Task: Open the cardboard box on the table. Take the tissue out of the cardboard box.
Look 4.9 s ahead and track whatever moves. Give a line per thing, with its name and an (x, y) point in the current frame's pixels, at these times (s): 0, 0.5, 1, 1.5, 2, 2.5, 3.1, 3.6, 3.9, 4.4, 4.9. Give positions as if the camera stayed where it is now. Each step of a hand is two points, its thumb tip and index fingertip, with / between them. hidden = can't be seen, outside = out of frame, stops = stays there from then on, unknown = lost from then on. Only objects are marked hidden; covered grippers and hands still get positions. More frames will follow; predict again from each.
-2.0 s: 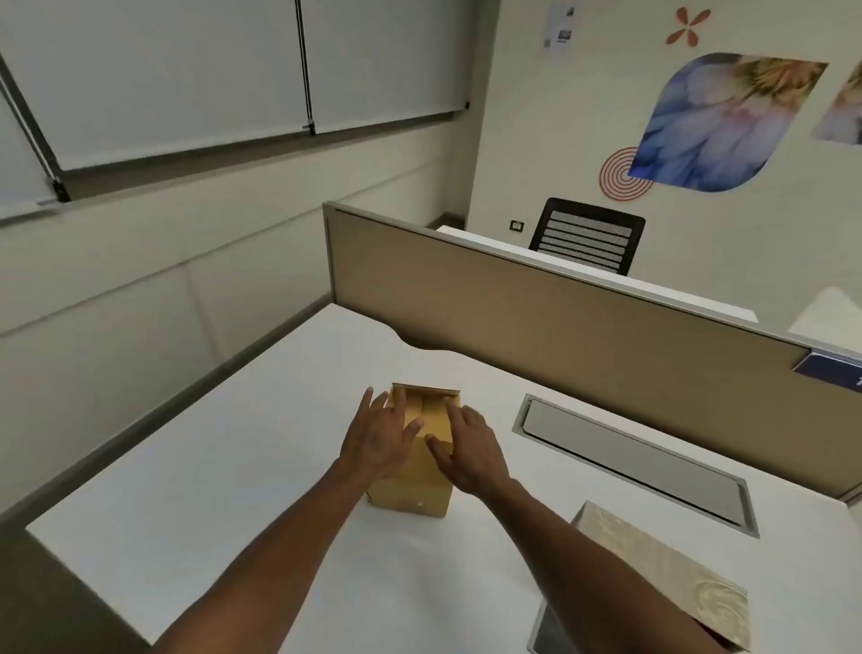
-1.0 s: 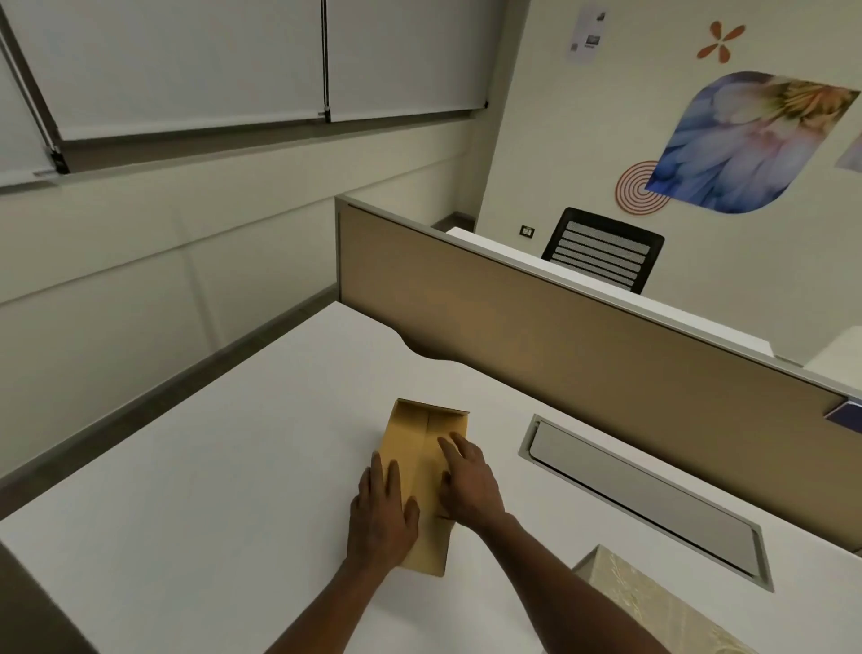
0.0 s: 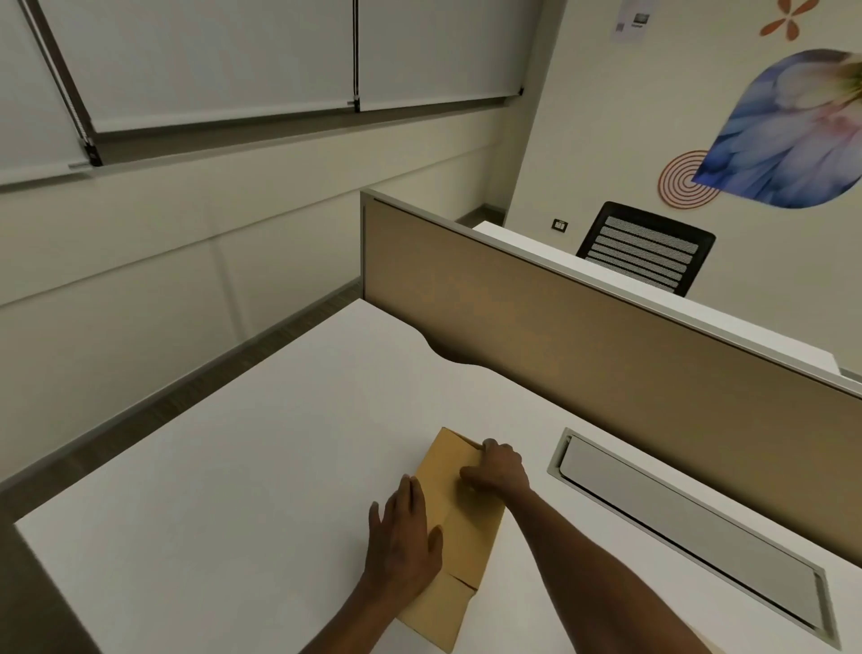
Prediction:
stack of white tissues: hidden hidden (449, 488) (449, 488) (449, 488) (449, 488) (429, 495) (432, 490) (435, 488) stops
left hand: (441, 522)/(416, 476) (444, 539)/(414, 479) (444, 488)/(431, 462) (388, 510)/(406, 456) (420, 493)/(414, 456) (408, 493)/(401, 471) (407, 497)/(398, 473) stops
right hand: (458, 471)/(482, 451) (471, 454)/(483, 453) (486, 441)/(482, 459) (468, 456)/(478, 457) (539, 484)/(536, 460) (489, 508)/(484, 489) (441, 478)/(463, 488) (425, 480)/(446, 501) (425, 474)/(447, 498) (427, 470)/(445, 493) (423, 473)/(436, 494)

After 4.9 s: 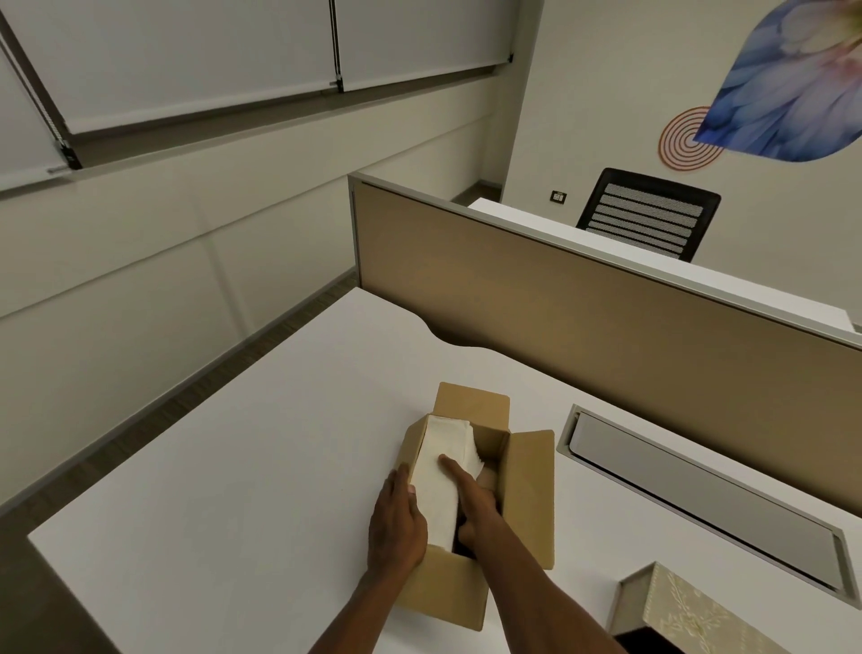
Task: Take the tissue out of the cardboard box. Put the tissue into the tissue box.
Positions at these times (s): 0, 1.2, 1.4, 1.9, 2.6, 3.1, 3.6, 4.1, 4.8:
brown cardboard box: (462, 502) (441, 483) stops
stack of white tissues: (442, 481) (607, 553) outside outside hidden outside outside outside outside
left hand: (413, 486)/(402, 465) (439, 478)/(459, 476) (522, 509)/(477, 479) (615, 568)/(580, 536) (664, 648)/(633, 614) outside outside outside/(605, 649) outside
right hand: (429, 462)/(445, 480) (550, 432)/(544, 435) (590, 469)/(582, 467) (673, 556)/(704, 573) outside outside outside outside outside

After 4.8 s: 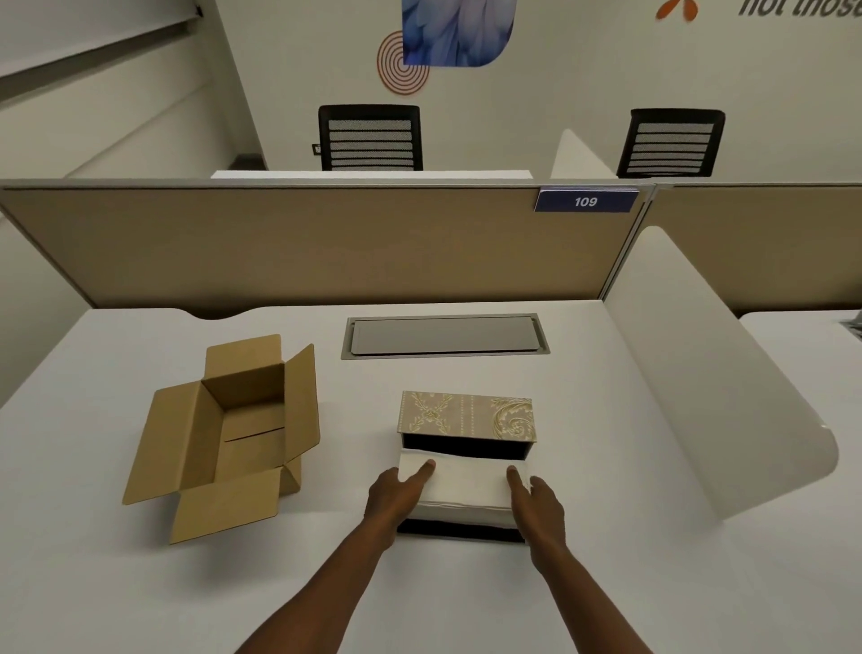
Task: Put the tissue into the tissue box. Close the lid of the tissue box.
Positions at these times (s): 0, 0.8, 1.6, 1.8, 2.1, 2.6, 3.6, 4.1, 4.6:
stack of white tissues: (461, 488) (460, 486) (466, 491) (467, 493) (465, 494) (473, 509) (472, 512) (462, 517) hidden
beige patterned tissue box: (466, 437) (466, 437) (464, 434) (465, 432) (464, 440) (464, 466) (463, 468) (460, 475) (463, 483)
left hand: (432, 457)/(404, 469) (428, 460)/(407, 463) (480, 527)/(470, 468) (479, 535)/(469, 470) (478, 545)/(465, 478) (478, 542)/(467, 483) (476, 581)/(466, 504) (489, 644)/(491, 565) outside/(475, 566)
right hand: (513, 466)/(531, 477) (505, 462)/(524, 471) (490, 414)/(501, 387) (463, 420)/(473, 393) (453, 437)/(467, 403) (451, 476)/(462, 430) (436, 474)/(459, 449) (436, 490)/(438, 438) (442, 522)/(452, 464)

